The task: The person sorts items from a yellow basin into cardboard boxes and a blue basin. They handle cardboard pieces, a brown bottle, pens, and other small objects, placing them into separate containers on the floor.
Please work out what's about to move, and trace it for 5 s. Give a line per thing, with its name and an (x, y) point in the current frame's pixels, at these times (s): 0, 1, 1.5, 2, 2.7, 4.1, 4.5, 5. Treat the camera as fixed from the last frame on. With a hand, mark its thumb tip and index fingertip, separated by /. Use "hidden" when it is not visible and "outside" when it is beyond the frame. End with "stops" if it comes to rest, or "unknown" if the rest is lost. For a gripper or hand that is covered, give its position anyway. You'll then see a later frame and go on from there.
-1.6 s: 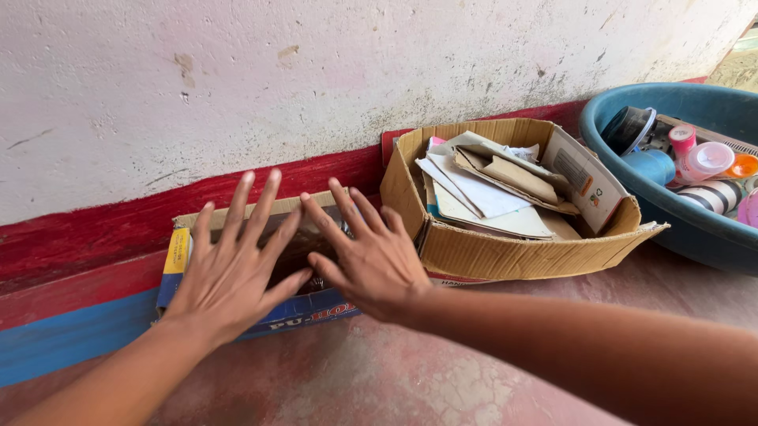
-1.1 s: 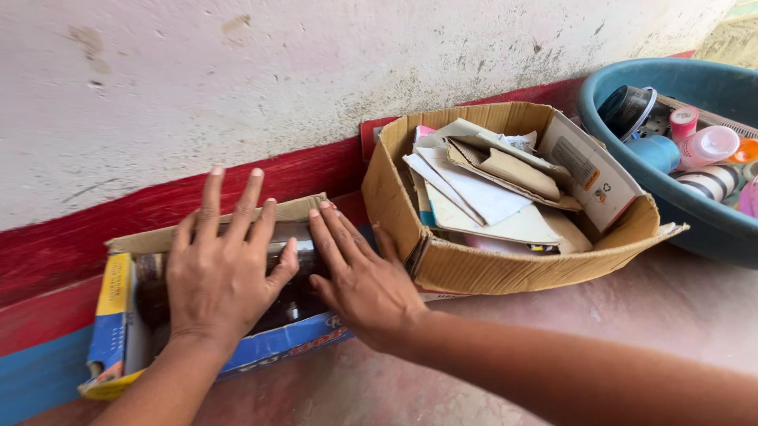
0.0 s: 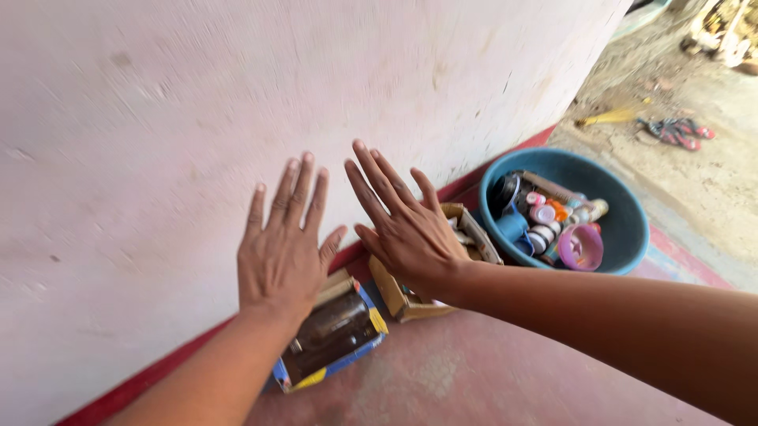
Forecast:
left hand: (349, 226)/(323, 163) (352, 384)/(355, 276) outside/(317, 328) outside unknown
right hand: (357, 230)/(348, 161) (404, 377)/(422, 274) outside/(360, 424) outside unknown

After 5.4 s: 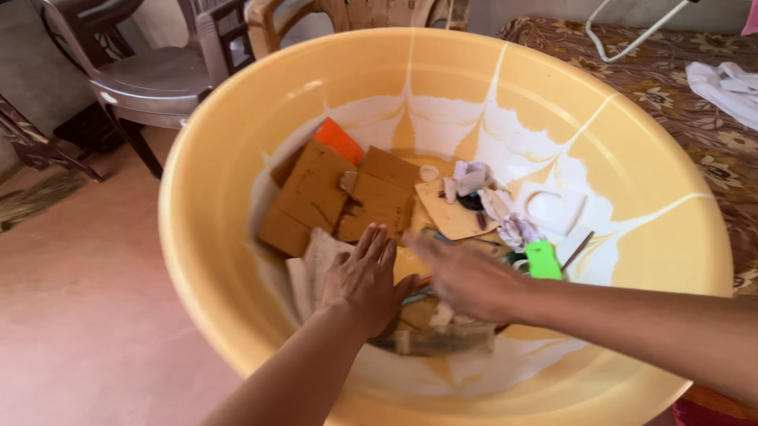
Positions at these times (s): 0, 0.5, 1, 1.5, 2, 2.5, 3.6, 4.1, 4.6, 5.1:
small clear plastic bottle: (444, 340) (415, 348) (407, 293) (377, 294) (382, 300) (380, 307) (391, 277) stops
bunch of pens: (419, 292) (419, 292) (419, 292) (419, 292) (435, 285) (440, 289) (427, 276) (430, 284) (430, 275) (481, 218)
left hand: (414, 277)/(388, 236) (377, 297)/(351, 268) (392, 253)/(398, 274) (372, 264)/(362, 282) (377, 271)/(374, 293) (381, 276)/(372, 282) (376, 242)/(370, 260) (378, 247)/(376, 258) (379, 241)/(377, 252) (377, 242)/(374, 251)
right hand: (445, 277)/(415, 234) (440, 364)/(409, 336) (393, 245)/(376, 268) (487, 340)/(428, 311) (462, 316)/(424, 289) (432, 264)/(431, 266) (429, 284)/(421, 271) (437, 310)/(434, 289) (441, 299)/(439, 288) (462, 218)/(461, 235)

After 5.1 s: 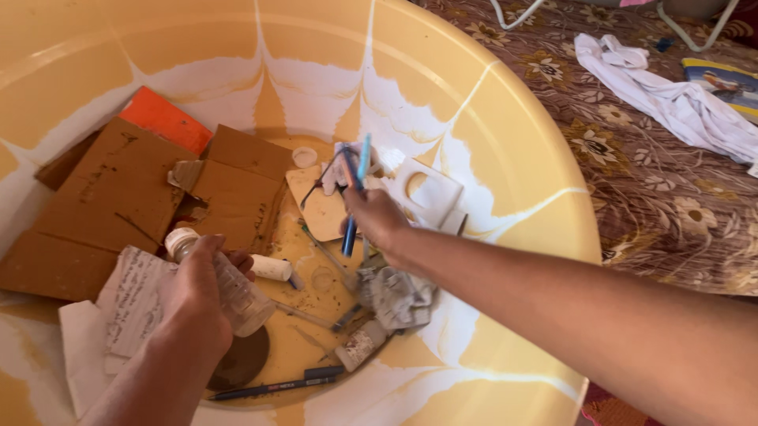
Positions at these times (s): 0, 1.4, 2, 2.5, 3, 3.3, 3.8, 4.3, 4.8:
small clear plastic bottle: (229, 288) (224, 281) (230, 274) (222, 276) (154, 263) outside hidden hidden hidden
bunch of pens: (355, 195) (281, 221) (309, 243) (289, 226) (250, 180) (78, 148) hidden hidden hidden
left hand: (215, 240)/(218, 252) (217, 234)/(213, 243) (213, 226)/(221, 228) (205, 229)/(215, 229) (111, 185)/(148, 195) outside/(13, 180) unknown
right hand: (345, 192)/(346, 215) (278, 235)/(294, 251) (326, 272)/(341, 249) (294, 247)/(310, 267) (191, 155)/(225, 194) outside unknown

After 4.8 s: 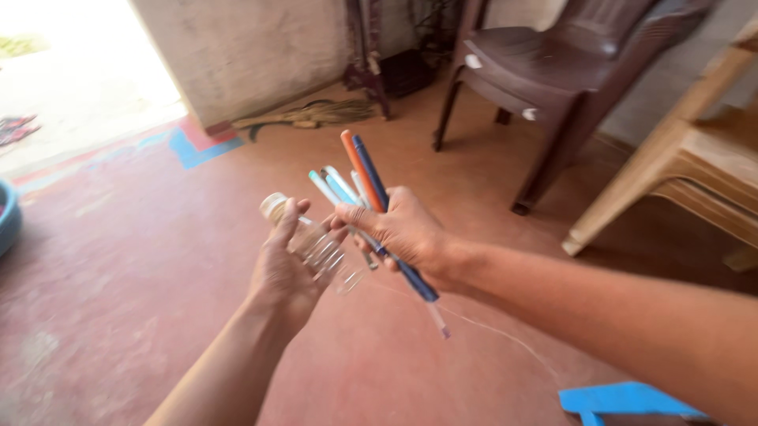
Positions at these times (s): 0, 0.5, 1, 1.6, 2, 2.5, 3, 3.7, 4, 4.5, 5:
small clear plastic bottle: (314, 245) (227, 251) (95, 285) (12, 274) outside outside outside outside outside outside outside
bunch of pens: (374, 217) (223, 202) (45, 197) outside outside outside outside outside outside outside outside
left hand: (292, 203)/(307, 205) (161, 206)/(191, 210) outside/(24, 233) outside outside outside outside outside outside outside outside
right hand: (337, 206)/(338, 230) (187, 192)/(199, 220) (11, 189)/(27, 214) outside outside outside outside outside outside outside outside

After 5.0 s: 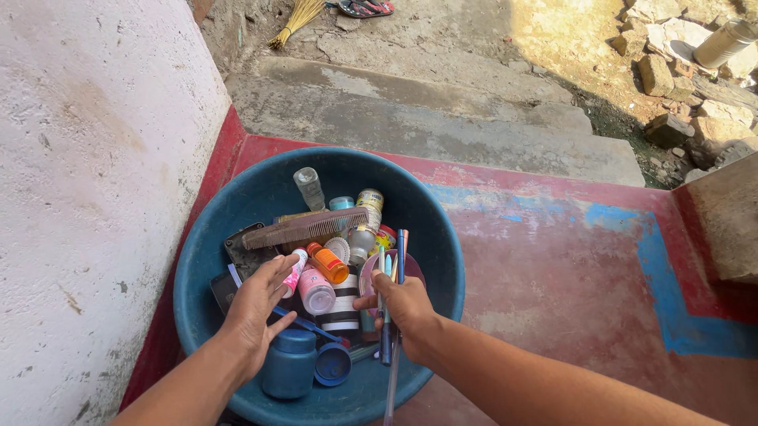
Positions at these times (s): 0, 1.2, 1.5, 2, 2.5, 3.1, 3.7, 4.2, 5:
bunch of pens: (392, 296) (383, 372) (367, 353) (412, 402) (412, 402) (412, 402) hidden hidden hidden
left hand: (277, 253)/(295, 256) (331, 414)/(316, 395) (320, 413)/(301, 400) (327, 409)/(311, 347) (421, 332)/(397, 218) outside unknown
right hand: (378, 269)/(371, 285) (391, 387)/(379, 368) (373, 354)/(366, 331) (421, 383)/(400, 341) outside/(597, 281) unknown

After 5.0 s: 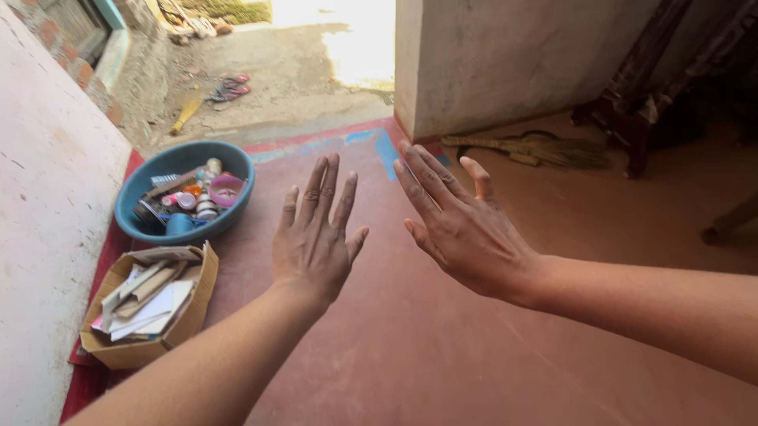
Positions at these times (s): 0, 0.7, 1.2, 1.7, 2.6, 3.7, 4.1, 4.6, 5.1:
left hand: (367, 231)/(350, 170) (389, 324)/(384, 264) (484, 385)/(493, 314) outside unknown
right hand: (408, 222)/(401, 159) (472, 327)/(482, 262) outside/(625, 373) outside unknown

